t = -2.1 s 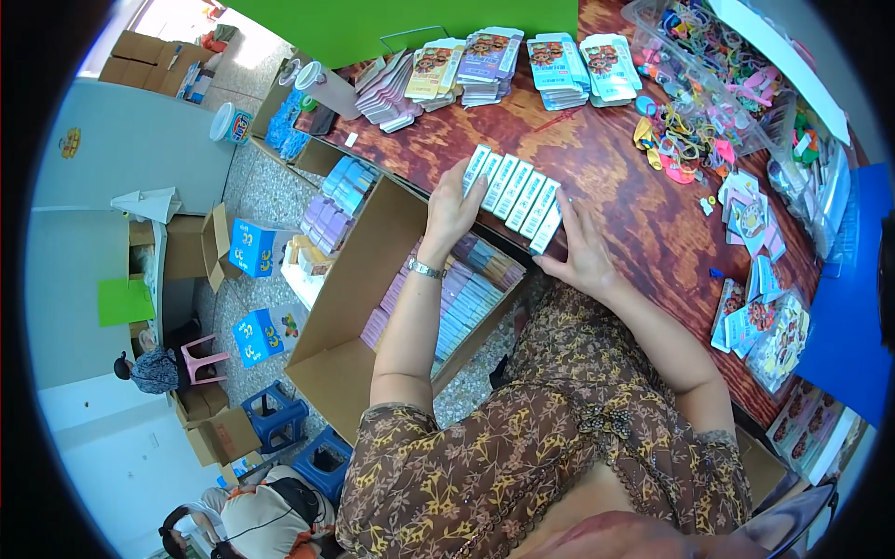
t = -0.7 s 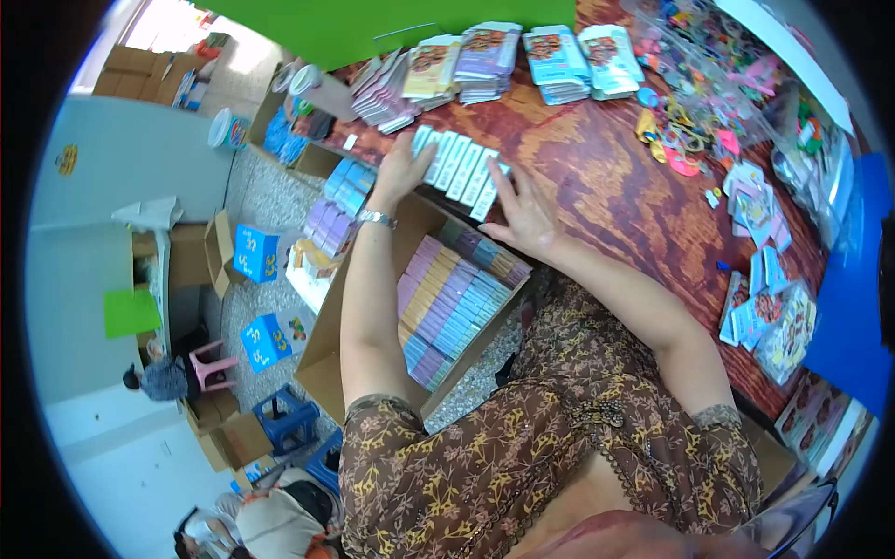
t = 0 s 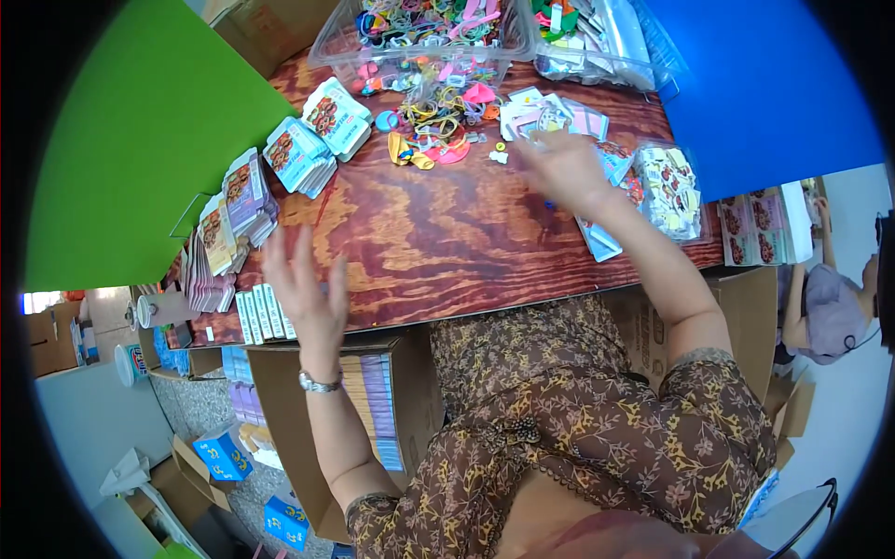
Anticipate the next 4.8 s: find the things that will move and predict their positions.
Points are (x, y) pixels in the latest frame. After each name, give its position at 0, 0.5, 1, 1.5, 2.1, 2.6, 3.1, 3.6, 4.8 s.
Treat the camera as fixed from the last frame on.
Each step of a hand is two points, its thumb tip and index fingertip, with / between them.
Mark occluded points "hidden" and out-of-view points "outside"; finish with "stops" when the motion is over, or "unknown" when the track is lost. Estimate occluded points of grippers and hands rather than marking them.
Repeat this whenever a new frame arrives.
light-blue printed carton: (614, 166) (614, 166) (595, 160) (603, 152) (520, 212) (494, 226) (490, 226) (474, 236) (450, 231)
round-patterned picture card: hidden (553, 126) (553, 126) (553, 126) (553, 126) (548, 127) (498, 220) hidden hidden
pink plastic toy: (449, 152) (449, 152) (449, 152) (449, 152) (449, 152) (449, 152) (449, 152) (449, 152) (456, 196)
left hand: (337, 257)/(308, 227) (519, 242)/(510, 204) (543, 237)/(529, 202) (540, 244)/(532, 208) (526, 233)/(486, 199) (513, 241)/(471, 217) (493, 245)/(454, 209) (483, 255)/(442, 220) (484, 233)/(432, 212)
right hand: (528, 171)/(518, 142) (604, 158)/(604, 142) (603, 147)/(601, 112) (621, 122)/(616, 111) (552, 181)/(535, 164) (557, 123)/(549, 108) (516, 211)/(508, 204) (488, 188)/(478, 177) (473, 197)/(465, 192)

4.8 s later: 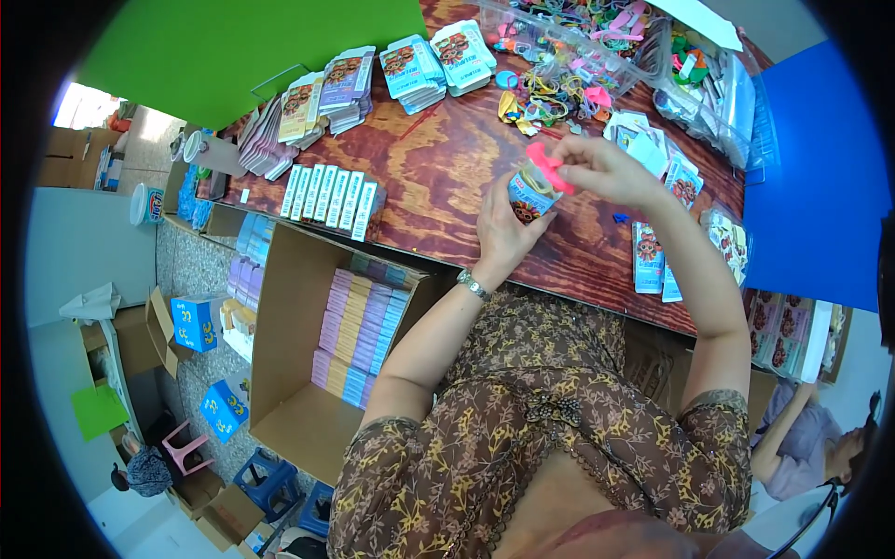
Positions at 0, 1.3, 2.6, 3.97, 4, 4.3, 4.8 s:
light-blue printed carton: (531, 191) (563, 216) (563, 220) (562, 220) (561, 221) (557, 230) (552, 233)
small white sticker: hidden (721, 246) (721, 224) hidden hidden hidden hidden
left hand: (550, 214)/(514, 173) (566, 240)/(544, 191) (562, 244)/(544, 195) (553, 238)/(545, 206) (548, 238)/(543, 212) (541, 240)/(540, 227) (540, 241)/(540, 224)
right hand: (560, 175)/(554, 167) (718, 242)/(729, 236) (725, 225)/(725, 223) (571, 235)/(567, 218) (570, 239)/(564, 222) (575, 232)/(570, 213) (571, 237)/(562, 221)

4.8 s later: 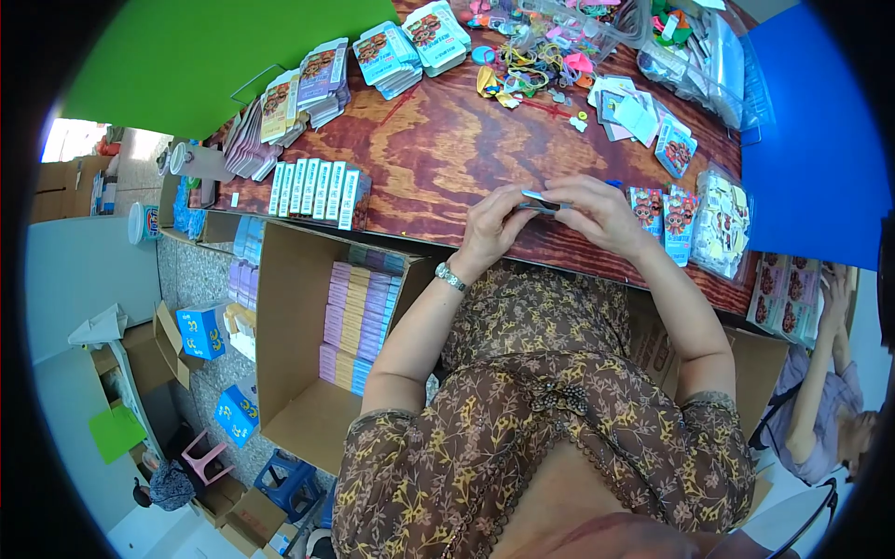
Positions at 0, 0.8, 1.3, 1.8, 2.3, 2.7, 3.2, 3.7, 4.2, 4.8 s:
light-blue printed carton: (540, 203) (536, 202) (540, 202) (536, 200) (382, 192) (384, 196) (377, 204) stops
light-blue printed carton: (675, 148) (675, 148) (675, 148) (675, 148) (675, 148) (669, 142) (559, 141) (510, 171) (537, 178) (522, 172)
pale blue card: (636, 119) (636, 119) (636, 119) (636, 119) (636, 119) (636, 119) (636, 119) (636, 119) (637, 128) (550, 159)
left hand: (531, 213)/(528, 196) (531, 212)/(520, 193) (530, 212)/(528, 198) (530, 212)/(513, 174) (379, 203)/(374, 173) (391, 196)/(375, 165) (544, 162)/(560, 156) (538, 188)/(527, 178) (550, 209)/(512, 166) (540, 200)/(501, 164)
right hand: (561, 207)/(549, 190) (563, 221)/(547, 203) (566, 219)/(553, 196) (558, 202)/(551, 177) (581, 179)/(576, 150) (663, 171)/(660, 131) (581, 203)/(571, 179) (572, 208)/(561, 197) (640, 123)/(639, 96) (584, 155)/(579, 143)

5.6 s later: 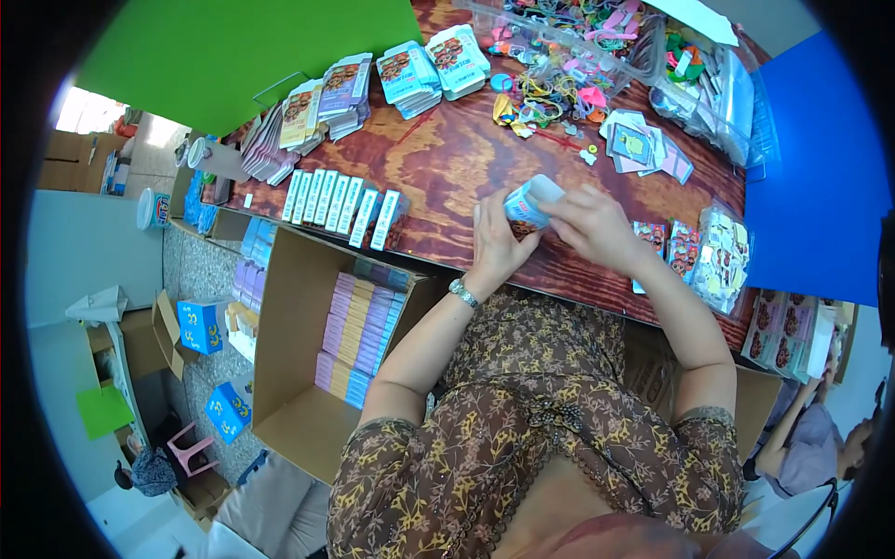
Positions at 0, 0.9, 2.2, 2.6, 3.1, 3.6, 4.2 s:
light-blue printed carton: (530, 207) (512, 199) (523, 210) (524, 208) (521, 190) (555, 209) (564, 213)
red toy sword: (562, 141) (553, 167) (539, 215) (540, 215) (542, 192) (566, 214) hidden
left hand: (533, 230)/(511, 190) (525, 220)/(490, 186) (526, 233)/(498, 188) (529, 229)/(499, 187) (540, 215)/(503, 181) (552, 229)/(528, 183) (555, 234)/(545, 193)
right hand: (560, 218)/(551, 200) (566, 155)/(566, 127) (572, 134)/(572, 123) (560, 106)/(562, 101) (550, 159)/(551, 157) (593, 206)/(590, 188) (591, 229)/(592, 225)

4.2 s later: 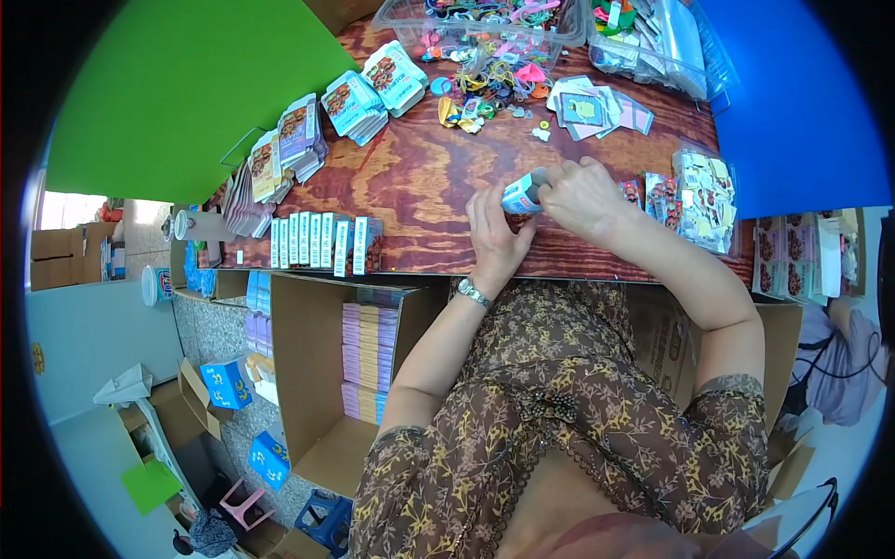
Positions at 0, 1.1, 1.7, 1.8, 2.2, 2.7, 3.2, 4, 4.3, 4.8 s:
light-blue printed carton: (523, 196) (514, 198) (514, 203) (517, 205) (517, 206) (525, 206) (526, 207) (527, 207) (528, 207) (553, 202)
red toy sword: hidden (525, 203) (527, 207) (530, 208) (528, 209) (535, 211) (536, 211) (537, 212) (538, 211) (564, 208)
small white sticker: hidden hidden hidden hidden hidden hidden hidden hidden (694, 221) (593, 191)
right hand: (555, 203)/(556, 199) (675, 179)/(670, 162) (701, 220)/(703, 215) (695, 229)/(698, 223) (697, 221)/(703, 221) (690, 227)/(695, 222) (689, 228)/(694, 221) (686, 232)/(694, 225) (694, 226)/(698, 224) (604, 190)/(610, 183)

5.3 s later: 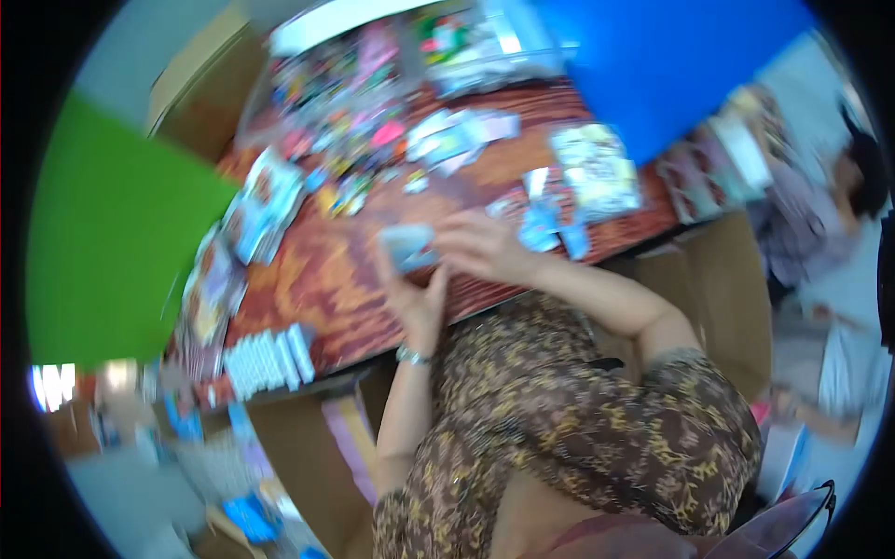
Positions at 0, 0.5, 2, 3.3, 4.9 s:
light-blue printed carton: (408, 249) (414, 265) (419, 266) (420, 262) (309, 335)
left hand: (446, 264)/(384, 241) (437, 271)/(393, 257) (453, 271)/(392, 252) (451, 265)/(396, 239) (313, 341)/(297, 313)
right hand: (448, 261)/(439, 239) (428, 275)/(425, 261) (430, 254)/(424, 248) (446, 257)/(423, 245) (543, 239)/(498, 197)

